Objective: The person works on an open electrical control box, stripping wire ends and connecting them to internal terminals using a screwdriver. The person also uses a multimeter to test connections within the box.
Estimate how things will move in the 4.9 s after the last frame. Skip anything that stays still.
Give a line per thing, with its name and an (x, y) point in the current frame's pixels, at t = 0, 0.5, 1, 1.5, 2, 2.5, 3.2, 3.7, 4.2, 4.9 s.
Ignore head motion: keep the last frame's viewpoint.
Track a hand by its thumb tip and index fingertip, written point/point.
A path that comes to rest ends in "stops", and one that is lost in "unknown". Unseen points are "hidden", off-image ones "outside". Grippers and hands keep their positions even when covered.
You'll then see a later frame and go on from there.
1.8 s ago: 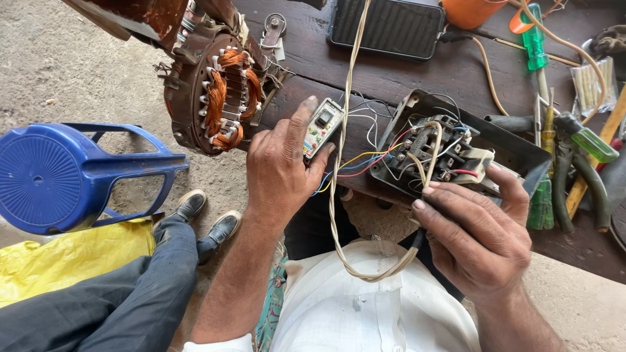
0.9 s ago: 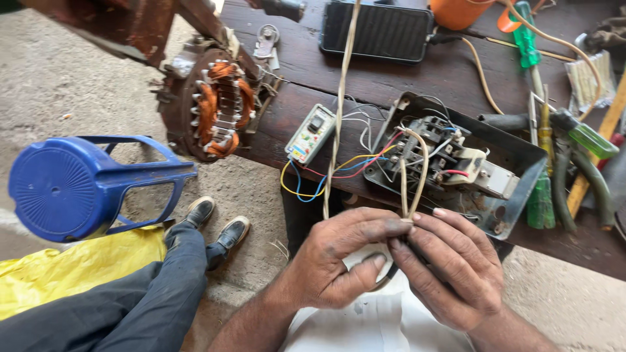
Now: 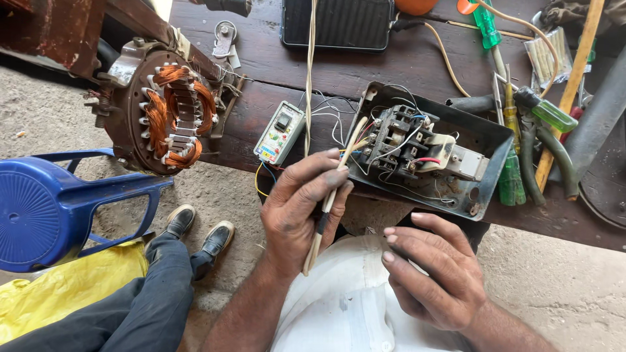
beige twisted two-wire test cable: (322, 223) (327, 206) (335, 203) (337, 201) (341, 204) (343, 205) (341, 204) (340, 207) stops
left hand: (349, 186)/(343, 173) (350, 173)/(351, 162) (360, 172)/(361, 159) (362, 171)/(363, 157) (369, 175)/(367, 160) (370, 179)/(365, 162) (365, 172)/(360, 162) (367, 168)/(359, 161) (364, 169)/(357, 162) (361, 167)/(366, 146)
right hand: (386, 261)/(386, 257) (405, 247)/(406, 244) (423, 226)/(424, 227) (420, 222)/(424, 222) (434, 209)/(437, 211) (385, 137)/(376, 116) (394, 130)/(378, 113) (385, 124)/(371, 115) (396, 131)/(374, 122) (388, 129)/(368, 114)

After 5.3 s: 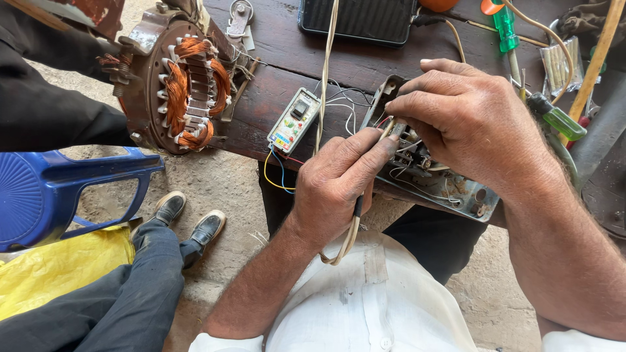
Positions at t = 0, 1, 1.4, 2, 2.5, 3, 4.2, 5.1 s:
left hand: (375, 162)/(395, 135) (377, 160)/(391, 139) (376, 162)/(390, 140) (375, 160)/(391, 140) (374, 162)/(390, 142) (373, 162)/(387, 143) (370, 160)/(385, 143) (369, 159)/(380, 140)
right hand: (406, 119)/(395, 104) (474, 158)/(457, 135) (435, 156)/(421, 128) (433, 154)/(419, 130) (428, 150)/(416, 126) (464, 156)/(455, 133) (466, 159)/(455, 150) (472, 159)/(460, 141)

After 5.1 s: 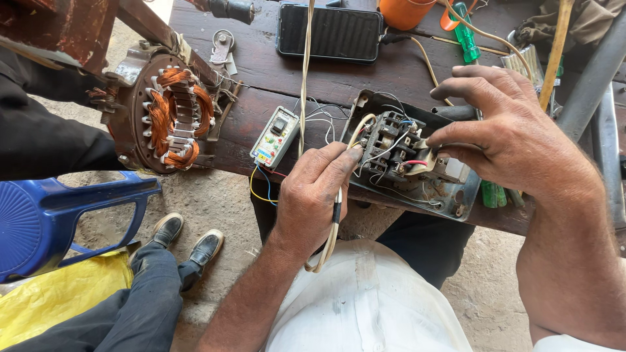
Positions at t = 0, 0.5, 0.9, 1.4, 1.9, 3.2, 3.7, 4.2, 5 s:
beige twisted two-wire test cable: (336, 212) (339, 211) (340, 212) (340, 212) (344, 211) (363, 209) (361, 213) (357, 201) (351, 192)
left hand: (350, 167)/(359, 148) (351, 169)/(360, 149) (352, 168)/(360, 149) (350, 169)/(361, 147) (349, 172)/(367, 148) (361, 171)/(356, 169) (363, 173)/(358, 171) (353, 167)/(365, 137) (355, 156)/(354, 149)
right hand: (450, 160)/(437, 143) (446, 133)/(413, 131) (437, 156)/(390, 135) (435, 156)/(389, 134) (386, 136)/(366, 115) (404, 117)/(408, 107) (403, 122)/(405, 112) (407, 117)/(411, 106) (414, 116)/(415, 105)

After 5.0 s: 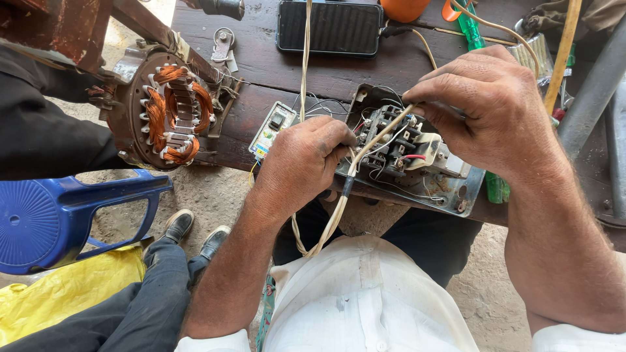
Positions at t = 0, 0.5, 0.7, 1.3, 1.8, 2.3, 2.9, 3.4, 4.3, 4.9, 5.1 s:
left hand: (352, 150)/(350, 143) (355, 146)/(355, 141) (358, 145)/(357, 141) (352, 159)/(386, 120) (354, 136)/(372, 115) (357, 138)/(358, 135) (351, 150)/(387, 122) (356, 155)/(387, 129) stops

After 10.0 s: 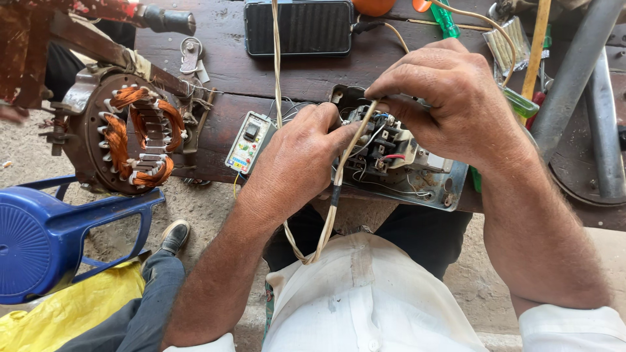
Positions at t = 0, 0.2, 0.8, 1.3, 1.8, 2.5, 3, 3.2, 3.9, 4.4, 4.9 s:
beige twisted two-wire test cable: (335, 196) (334, 196) (333, 195) (335, 198) (339, 196) (342, 199) (337, 207) (328, 212) (312, 214) stops
left hand: (336, 159)/(360, 127) (340, 153)/(361, 127) (346, 150)/(361, 127) (334, 143)/(334, 138) (329, 144)/(328, 141) (329, 145)/(331, 144) (328, 148)/(331, 147) (328, 152)/(331, 150) (323, 155)/(324, 157) stops
right hand: (379, 107)/(374, 94) (376, 107)/(374, 96) (377, 107)/(373, 97) (383, 110)/(380, 98) (387, 103)/(386, 92) (389, 107)/(389, 98) (393, 114)/(394, 111) (394, 138)/(396, 127) (383, 163)/(379, 153) stops

